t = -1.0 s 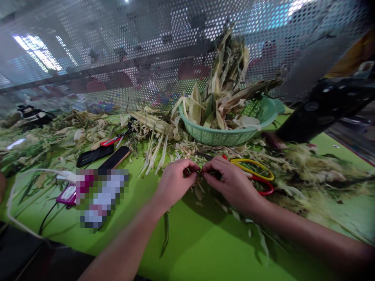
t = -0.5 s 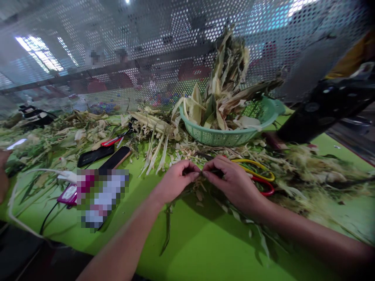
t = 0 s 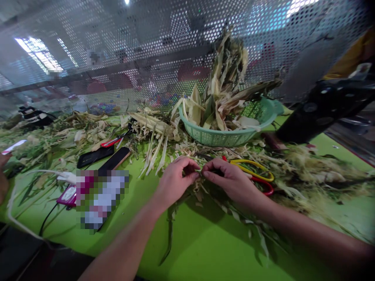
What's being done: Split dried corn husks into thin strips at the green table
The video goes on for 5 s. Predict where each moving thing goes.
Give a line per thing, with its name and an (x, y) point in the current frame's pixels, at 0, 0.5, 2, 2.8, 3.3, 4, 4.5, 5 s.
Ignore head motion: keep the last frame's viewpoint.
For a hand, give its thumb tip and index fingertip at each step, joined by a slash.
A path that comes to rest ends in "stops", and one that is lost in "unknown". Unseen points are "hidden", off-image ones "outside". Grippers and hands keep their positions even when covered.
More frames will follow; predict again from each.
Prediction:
red and yellow handled scissors: (249, 173) (249, 173) (249, 173) (249, 173) (249, 173) (249, 173) (249, 173) (238, 165)
thin corn husk strip: (200, 172) (197, 167) (198, 168) (201, 169) (202, 171) (199, 166) (181, 160) (173, 155)
left hand: (198, 174)/(200, 170) (195, 165)/(193, 165) (197, 165)/(195, 165) (204, 173)/(200, 169) (205, 174)/(202, 172) (199, 169)/(199, 169) (184, 159)/(183, 160) (173, 153)/(171, 154)
right hand: (204, 172)/(205, 175) (206, 168)/(209, 173) (202, 169)/(204, 173) (207, 166)/(206, 164) (206, 166)/(208, 170) (204, 167)/(205, 169) (206, 188)/(205, 191) unknown

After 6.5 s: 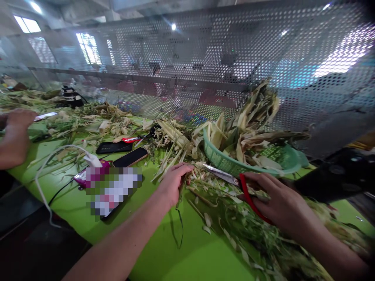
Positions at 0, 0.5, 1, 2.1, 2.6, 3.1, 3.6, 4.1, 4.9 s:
red and yellow handled scissors: (243, 186) (239, 186) (237, 187) (238, 188) (237, 188) (244, 188) (247, 186) (253, 188) (249, 188)
thin corn husk strip: (192, 169) (196, 172) (197, 172) (197, 169) (200, 172) (199, 170) (227, 199) (230, 198) (226, 199)
left hand: (194, 167)/(192, 170) (198, 172)/(196, 171) (199, 173)/(197, 171) (201, 171)/(196, 168) (205, 175)/(199, 171) (202, 173)/(198, 169) (224, 205)/(227, 205) (227, 200)/(226, 198) (225, 204)/(223, 200)
right hand: (249, 191)/(241, 177) (248, 192)/(240, 178) (245, 194)/(237, 181) (245, 194)/(239, 181) (247, 195)/(240, 182) (237, 195)/(239, 182) (233, 194)/(234, 182) (237, 200)/(238, 183) (233, 194)/(239, 181)

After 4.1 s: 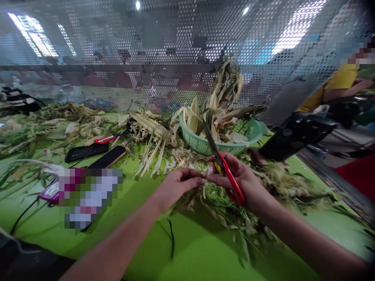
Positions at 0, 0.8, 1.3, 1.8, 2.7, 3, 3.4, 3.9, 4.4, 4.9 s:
red and yellow handled scissors: (220, 162) (218, 164) (215, 163) (208, 171) (205, 176) (210, 169) (208, 166) (213, 165) (219, 160) (213, 165)
thin corn husk strip: (204, 176) (202, 178) (199, 177) (178, 157) (178, 160) (173, 165) (176, 165) (197, 178) (192, 172) (198, 179)
left hand: (202, 178)/(202, 177) (202, 182)/(201, 179) (201, 177)/(197, 178) (180, 159)/(179, 160) (182, 161)/(180, 162) (177, 160)/(179, 158) (181, 161)/(179, 156) (199, 183)/(194, 170) (192, 169)/(194, 174) (199, 182)/(195, 175)
right hand: (210, 177)/(211, 161) (206, 172)/(211, 159) (203, 174)/(208, 160) (205, 182)/(200, 169) (202, 187)/(202, 181) (205, 180)/(203, 175) (205, 179)/(203, 167) (203, 176)/(207, 164) (208, 170)/(212, 159) (202, 175)/(207, 162)

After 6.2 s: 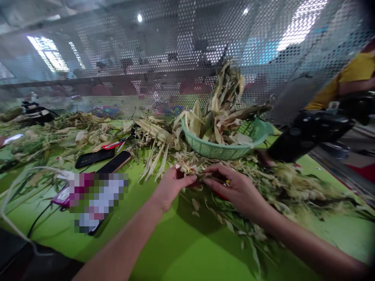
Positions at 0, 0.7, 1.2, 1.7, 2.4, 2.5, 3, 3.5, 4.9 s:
thin corn husk strip: (197, 178) (206, 180) (205, 176) (207, 169) (201, 176) (200, 178) (202, 166) (209, 175) (205, 179)
left hand: (199, 176)/(195, 171) (204, 187)/(204, 187) (202, 181)/(201, 179) (205, 179)/(204, 181) (201, 176)/(196, 178) (199, 175)/(194, 177) (199, 177)/(197, 175) (210, 186)/(204, 182) (203, 180)/(201, 185)
right hand: (206, 179)/(204, 175) (213, 176)/(211, 177) (214, 169)/(213, 168) (221, 165)/(220, 158) (220, 178)/(211, 180) (219, 181)/(208, 183) (217, 171)/(215, 172) (212, 173)/(212, 176) (211, 176)/(208, 181)

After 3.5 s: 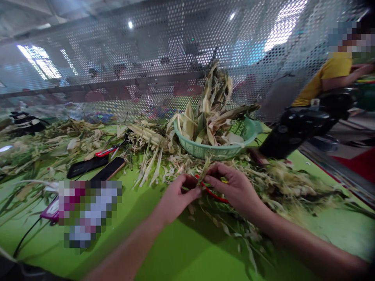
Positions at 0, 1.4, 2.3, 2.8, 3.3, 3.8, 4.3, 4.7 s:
thin corn husk strip: (202, 177) (198, 182) (193, 178) (194, 179) (192, 175) (197, 179) (198, 179) (192, 180)
left hand: (203, 189)/(198, 185) (196, 183)/(195, 188) (188, 175)/(189, 178) (195, 181)/(192, 183) (190, 176)/(188, 181) (198, 183)/(194, 187) (196, 182)/(194, 185) (192, 179)/(190, 183)

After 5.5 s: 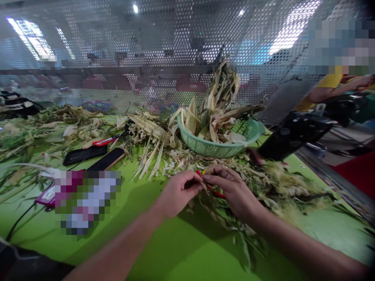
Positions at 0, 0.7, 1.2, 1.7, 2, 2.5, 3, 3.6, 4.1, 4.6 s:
thin corn husk strip: (203, 182) (207, 179) (197, 174) (200, 175) (201, 173) (200, 179) (198, 169) (206, 178) (196, 204) (195, 206)
left hand: (205, 185)/(205, 186) (203, 185)/(203, 188) (195, 175)/(193, 178) (199, 178)/(197, 179) (198, 177)/(194, 175) (201, 179)/(198, 177) (191, 171)/(189, 169) (198, 180)/(194, 178) (192, 201)/(193, 200) (192, 203)/(189, 192)
right hand: (205, 175)/(207, 179) (227, 156)/(228, 160) (205, 171)/(208, 180) (204, 174)/(204, 176) (208, 168)/(207, 172) (204, 173)/(200, 176) (207, 167)/(205, 170) (229, 180)/(234, 167) (201, 221)/(198, 210) (202, 220)/(200, 214)

